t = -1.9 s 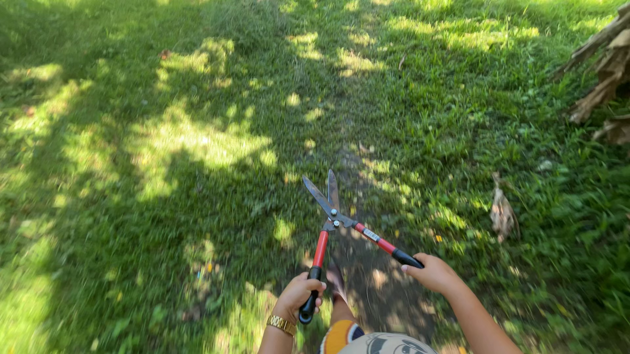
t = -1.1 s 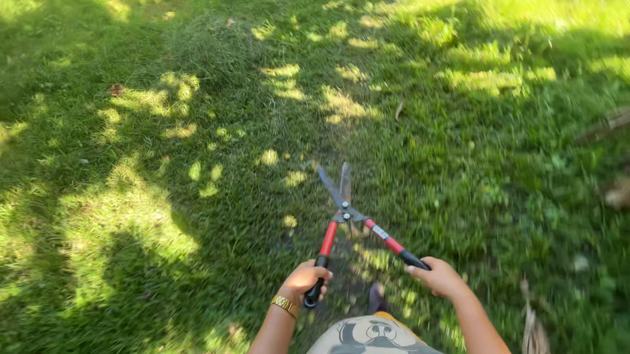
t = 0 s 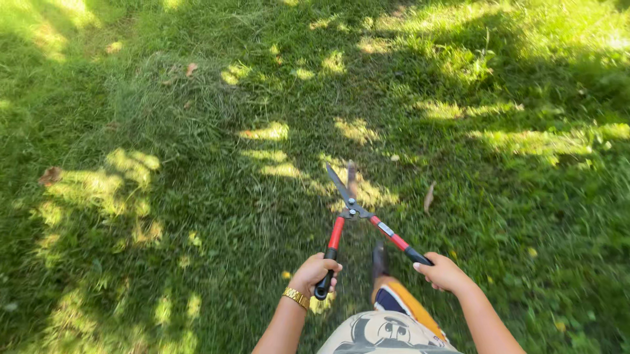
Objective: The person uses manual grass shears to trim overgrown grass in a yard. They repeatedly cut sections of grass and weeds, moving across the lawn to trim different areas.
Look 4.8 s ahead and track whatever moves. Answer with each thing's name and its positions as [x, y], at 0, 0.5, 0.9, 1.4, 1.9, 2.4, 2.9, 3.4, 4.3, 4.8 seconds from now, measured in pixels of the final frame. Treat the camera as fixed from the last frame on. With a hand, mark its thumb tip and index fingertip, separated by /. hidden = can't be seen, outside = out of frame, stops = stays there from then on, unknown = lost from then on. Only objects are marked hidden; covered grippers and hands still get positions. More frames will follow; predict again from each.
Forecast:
red-and-black-handled grass shears: [351, 209] [326, 84] [299, 31] outside outside outside outside outside outside outside
left hand: [338, 266]/[332, 264] [326, 115]/[323, 117] [298, 54]/[295, 57] outside/[292, 0] outside outside outside outside outside outside
right hand: [416, 267]/[421, 267] [381, 109]/[386, 112] [341, 42]/[347, 44] outside/[338, 1] outside outside outside outside outside outside

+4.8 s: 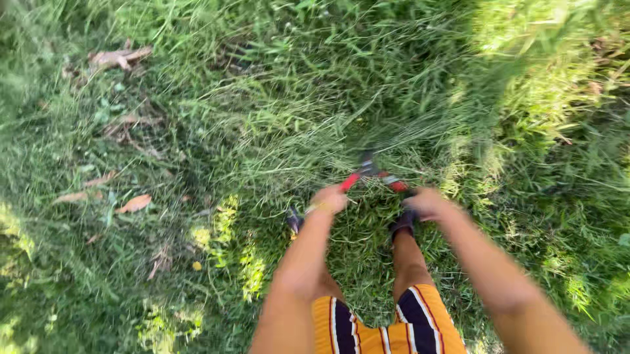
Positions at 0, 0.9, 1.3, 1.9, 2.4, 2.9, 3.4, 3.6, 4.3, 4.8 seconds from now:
red-and-black-handled grass shears: [367, 169] [327, 202] [331, 147] [318, 190] [279, 147] [281, 147] [311, 174] [354, 169] [380, 133] [377, 220]
left hand: [344, 199]/[344, 191] [299, 261]/[293, 263] [322, 199]/[320, 207] [297, 247]/[294, 244] [278, 192]/[272, 196] [267, 193]/[266, 198] [276, 226]/[275, 226] [308, 211]/[305, 213] [370, 194]/[365, 196] [329, 249]/[327, 243]
right hand: [406, 202]/[409, 197] [395, 220]/[393, 201] [391, 151]/[391, 139] [380, 208]/[380, 192] [314, 180]/[317, 168] [329, 171]/[332, 157] [378, 207]/[377, 190] [429, 203]/[428, 187] [418, 191]/[421, 176] [445, 264]/[444, 248]

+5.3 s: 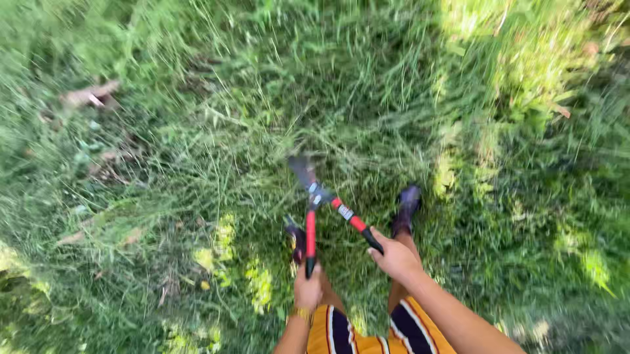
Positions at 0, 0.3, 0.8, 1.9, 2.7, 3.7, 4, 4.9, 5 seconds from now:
red-and-black-handled grass shears: [316, 196] [317, 215] [419, 173] outside outside outside outside outside outside
left hand: [319, 266]/[315, 266] [320, 281]/[315, 281] [371, 261]/[363, 260] outside outside outside outside [209, 46]/[212, 54] [195, 67]/[200, 76]
right hand: [368, 249]/[371, 223] [373, 250]/[373, 237] [541, 219]/[523, 192] outside outside outside outside outside outside

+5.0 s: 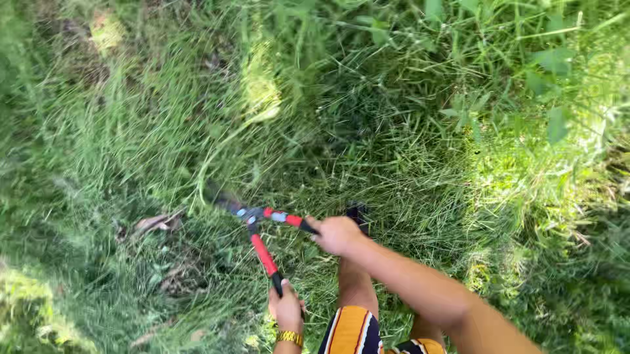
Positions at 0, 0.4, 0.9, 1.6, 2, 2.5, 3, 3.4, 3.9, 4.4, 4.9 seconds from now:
red-and-black-handled grass shears: [250, 216] [317, 190] [329, 136] [332, 181] [353, 173] [281, 187] [281, 137] [294, 177] [385, 192] [374, 214] [426, 177]
left hand: [284, 283]/[287, 288] [334, 277]/[332, 281] [342, 201]/[342, 209] [315, 250]/[314, 249] [350, 246]/[350, 247] [299, 245]/[299, 250] [281, 193]/[282, 197] [304, 236]/[299, 235] [322, 233]/[315, 230] [327, 237]/[317, 227] [375, 202]/[366, 194]
right hand: [315, 242]/[307, 222] [401, 238]/[394, 209] [397, 138]/[389, 120] [410, 202]/[407, 182] [426, 166]/[418, 149] [327, 229]/[329, 206] [340, 141]/[340, 123] [340, 226]/[344, 204] [450, 274]/[454, 252] [408, 307]/[408, 288] [437, 245]/[447, 233]

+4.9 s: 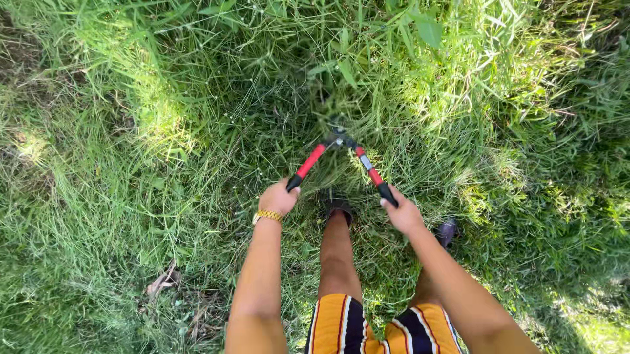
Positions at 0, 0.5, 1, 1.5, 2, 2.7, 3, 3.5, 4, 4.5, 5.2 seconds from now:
red-and-black-handled grass shears: [340, 139] [355, 180] [376, 140] [379, 152] [381, 98] [563, 127] [543, 155] [362, 134] [395, 29] [413, 38] outside
left hand: [297, 188]/[290, 183] [309, 230]/[301, 226] [340, 185]/[328, 183] [341, 213]/[331, 208] [361, 159]/[352, 159] [511, 172]/[501, 168] [469, 235]/[454, 210] [300, 195]/[293, 182] [357, 75]/[343, 74] [401, 89]/[381, 89] outside
right hand: [381, 200]/[390, 182] [411, 248]/[416, 227] [417, 202]/[424, 187] [429, 221]/[437, 200] [402, 165]/[412, 146] [517, 221]/[524, 209] [494, 270]/[516, 255] [412, 220]/[422, 198] [447, 101]/[453, 98] [435, 113]/[443, 108] [453, 19]/[457, 15]

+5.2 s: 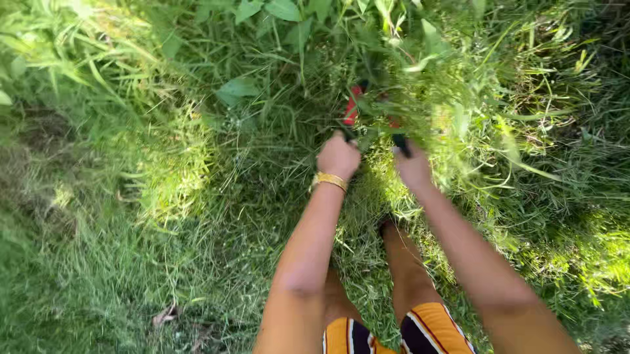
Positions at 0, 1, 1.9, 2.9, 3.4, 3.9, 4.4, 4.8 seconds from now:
red-and-black-handled grass shears: [370, 94] [305, 149] [295, 168] [280, 195] [297, 215] [285, 216] [265, 135] [249, 135]
left hand: [354, 139]/[344, 138] [322, 215]/[317, 213] [277, 241]/[276, 235] [266, 268]/[259, 257] [280, 278]/[276, 268] [277, 287]/[270, 276] [270, 199]/[269, 197] [266, 197]/[264, 196]
right hand: [391, 149]/[399, 140] [359, 199]/[369, 179] [378, 185]/[383, 167] [360, 204]/[362, 180] [372, 231]/[374, 212] [351, 259]/[359, 234] [341, 151]/[347, 131] [297, 191]/[308, 175]

